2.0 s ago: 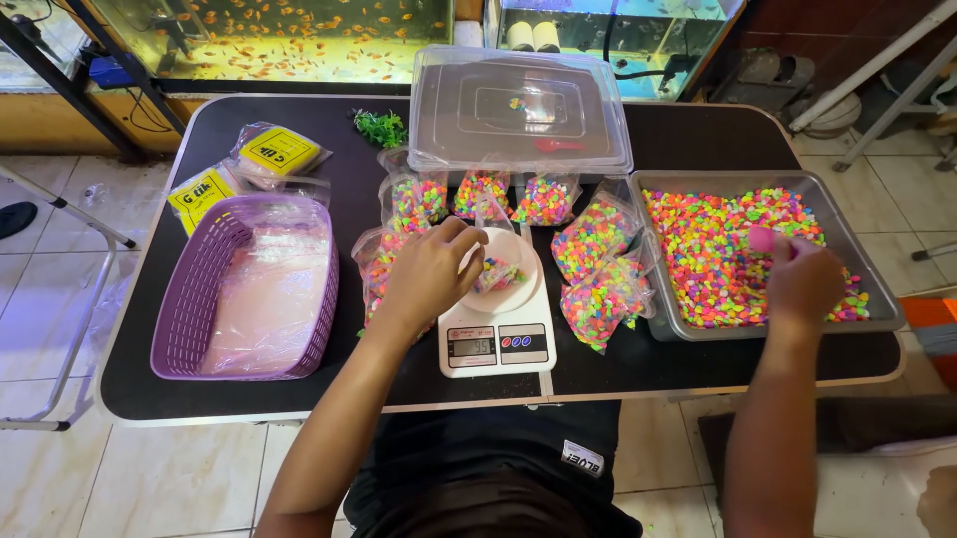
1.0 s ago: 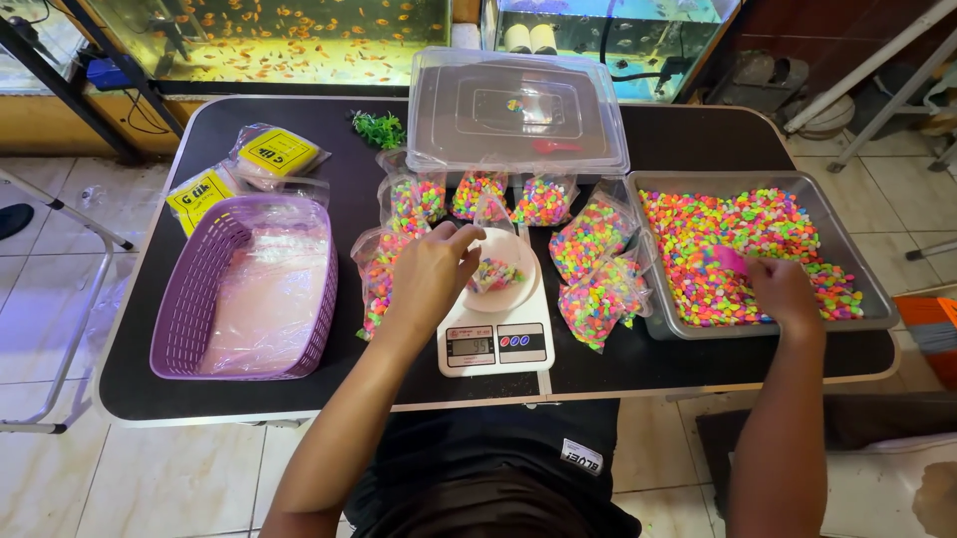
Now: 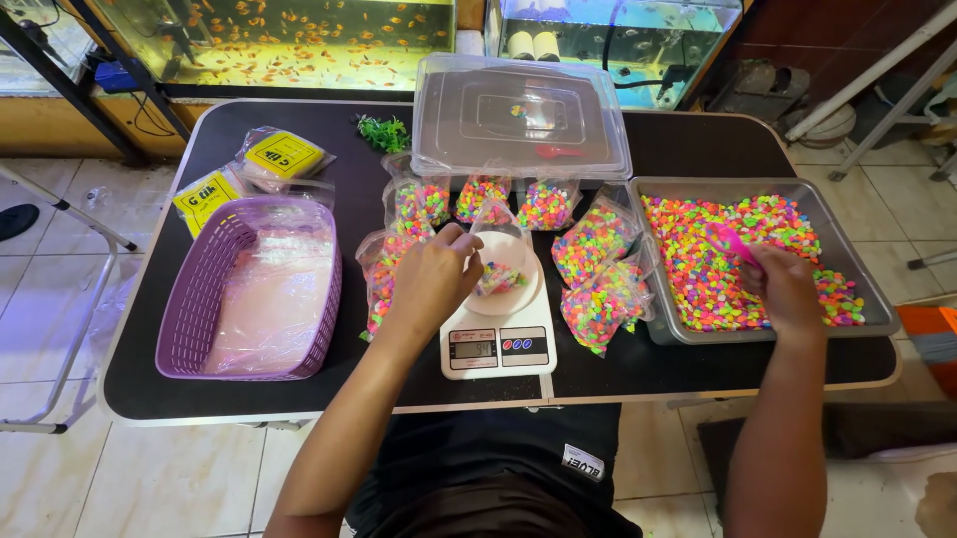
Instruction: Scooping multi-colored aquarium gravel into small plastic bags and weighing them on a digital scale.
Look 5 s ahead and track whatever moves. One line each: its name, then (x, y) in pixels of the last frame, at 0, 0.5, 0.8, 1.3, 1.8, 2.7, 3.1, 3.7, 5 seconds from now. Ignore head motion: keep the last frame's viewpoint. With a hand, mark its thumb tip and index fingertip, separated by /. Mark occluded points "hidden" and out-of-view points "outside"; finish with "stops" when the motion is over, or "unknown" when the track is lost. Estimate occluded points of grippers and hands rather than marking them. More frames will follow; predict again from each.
pink plastic scoop: (733, 244) (589, 224) (524, 230) (520, 231) (729, 259) (719, 248) (752, 253) (736, 259) (744, 235)
right hand: (755, 246)/(755, 277) (614, 214)/(602, 222) (548, 226)/(543, 236) (527, 236)/(538, 237) (746, 249)/(755, 269) (736, 238)/(738, 252) (765, 247)/(769, 258) (749, 251)/(744, 264) (761, 238)/(757, 259)

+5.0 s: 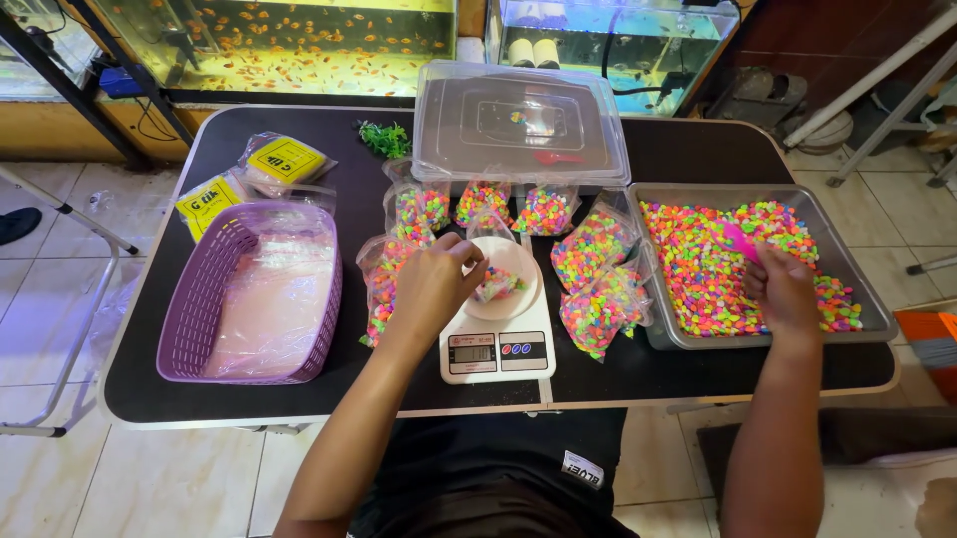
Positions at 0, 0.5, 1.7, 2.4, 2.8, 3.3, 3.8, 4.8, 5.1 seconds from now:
pink plastic scoop: (742, 242) (566, 240) (557, 239) (739, 279) (722, 278) (708, 269) (707, 268) (739, 243) (723, 249)
left hand: (483, 261)/(475, 265) (485, 251)/(468, 273) (480, 253)/(464, 265) (496, 255)/(468, 274) (505, 263)/(477, 267) (495, 262)/(483, 250) (485, 260)/(483, 243) stops
right hand: (759, 245)/(755, 266) (595, 226)/(585, 230) (572, 248)/(576, 244) (754, 272)/(763, 289) (739, 271)/(746, 286) (722, 263)/(722, 298) (723, 268)/(720, 293) (763, 248)/(746, 267) (741, 252)/(735, 273)

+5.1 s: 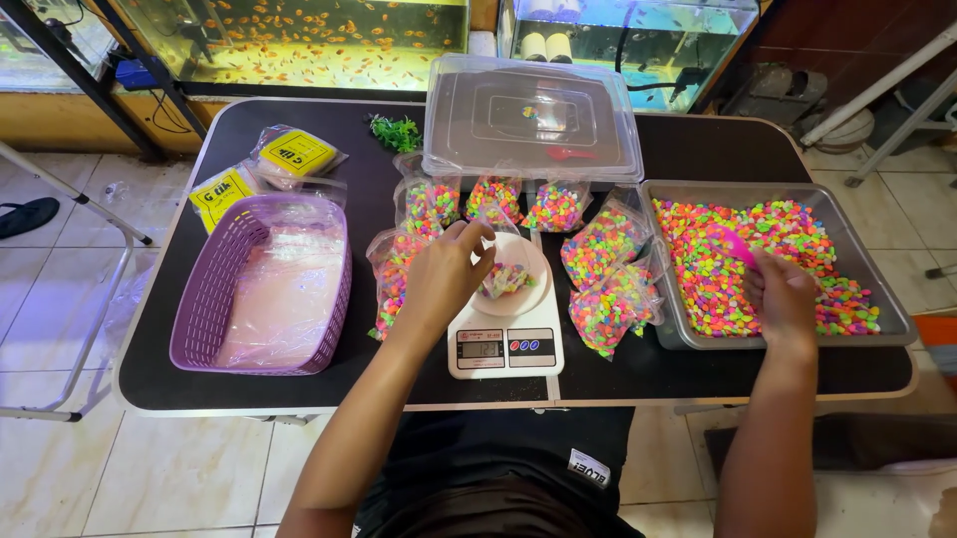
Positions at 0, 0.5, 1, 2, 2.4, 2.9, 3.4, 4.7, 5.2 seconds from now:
pink plastic scoop: (737, 248) (573, 237) (523, 250) (498, 251) (531, 243) (721, 242) (773, 289) (722, 266) (721, 269)
left hand: (490, 250)/(489, 241) (476, 252)/(484, 234) (482, 253)/(488, 228) (483, 256)/(490, 223) (486, 249)/(495, 233) (473, 250)/(479, 225) (461, 326)/(472, 323) (446, 356)/(452, 365) (447, 356)/(452, 366)
right hand: (756, 251)/(749, 272) (600, 221)/(589, 237) (525, 244)/(531, 253) (510, 260)/(515, 265) (542, 247)/(548, 246) (743, 238)/(743, 262) (782, 294)/(794, 305) (737, 270)/(737, 304) (738, 274)/(743, 302)

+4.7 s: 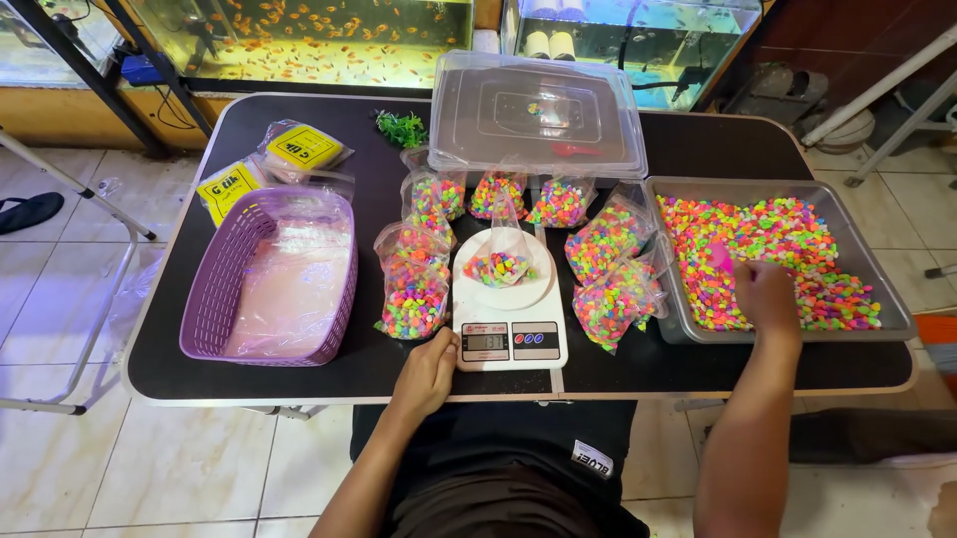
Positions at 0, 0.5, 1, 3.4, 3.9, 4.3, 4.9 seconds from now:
pink plastic scoop: (724, 259) (723, 262) (720, 260) (711, 262) (735, 241) (714, 243) (543, 245)
left hand: (449, 345)/(456, 355) (451, 345)/(456, 356) (450, 346)/(455, 355) (477, 511)/(403, 501) (478, 364)/(434, 374) (458, 366)/(422, 383) (458, 362)/(424, 382)
right hand: (738, 263)/(737, 296) (739, 266)/(744, 295) (735, 258)/(738, 295) (726, 259)/(730, 292) (757, 250)/(747, 270) (739, 248)/(728, 264) (573, 232)/(572, 254)

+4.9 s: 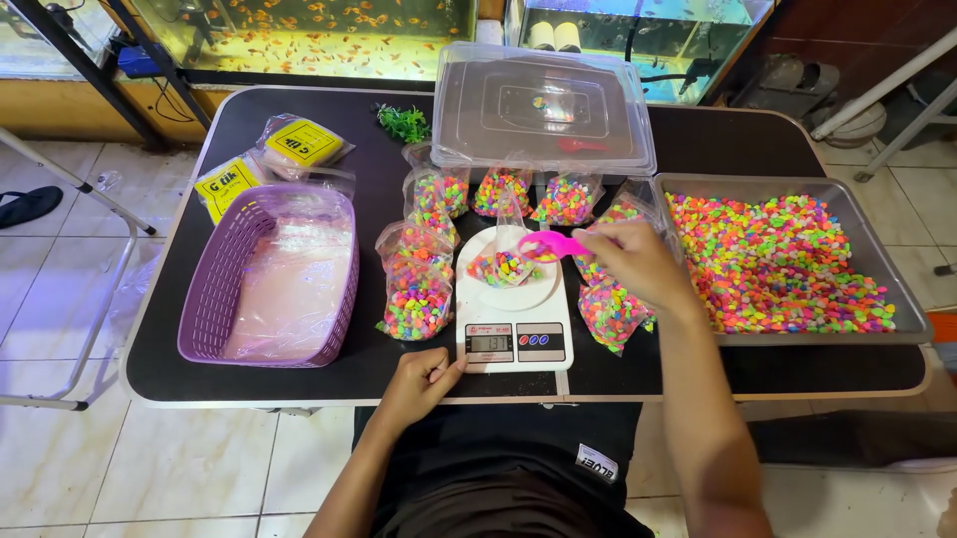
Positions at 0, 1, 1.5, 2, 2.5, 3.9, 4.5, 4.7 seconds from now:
pink plastic scoop: (553, 245) (523, 226) (737, 250) (877, 260) (841, 228) (733, 266) (722, 265) (725, 267)
right hand: (584, 233)/(583, 255) (523, 238)/(534, 240) (749, 235)/(756, 273) (879, 260)/(894, 265) (830, 238)/(841, 238) (755, 262)/(739, 293) (748, 272)/(743, 301) (747, 274)/(749, 303)

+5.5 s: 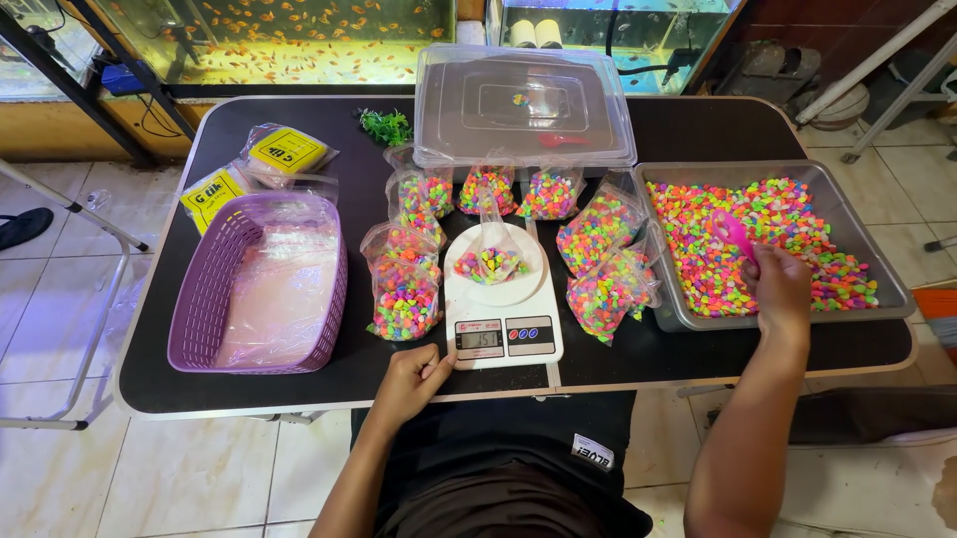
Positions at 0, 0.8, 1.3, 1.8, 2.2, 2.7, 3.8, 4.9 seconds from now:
pink plastic scoop: (736, 233) (555, 239) (514, 240) (519, 228) (524, 237) (521, 251) (521, 236) (642, 217)
left hand: (452, 357)/(417, 378) (455, 358)/(423, 382) (455, 360)/(423, 384) (456, 359)/(422, 382) (458, 309)/(437, 331) (486, 236)/(475, 237) (468, 248)/(459, 253) (472, 243)/(461, 249)
right hand: (758, 247)/(749, 264) (587, 242)/(577, 238) (538, 235)/(526, 233) (536, 223)/(533, 221) (546, 233)/(536, 229) (543, 243)/(531, 244) (535, 240)/(546, 245) (654, 229)/(655, 212)

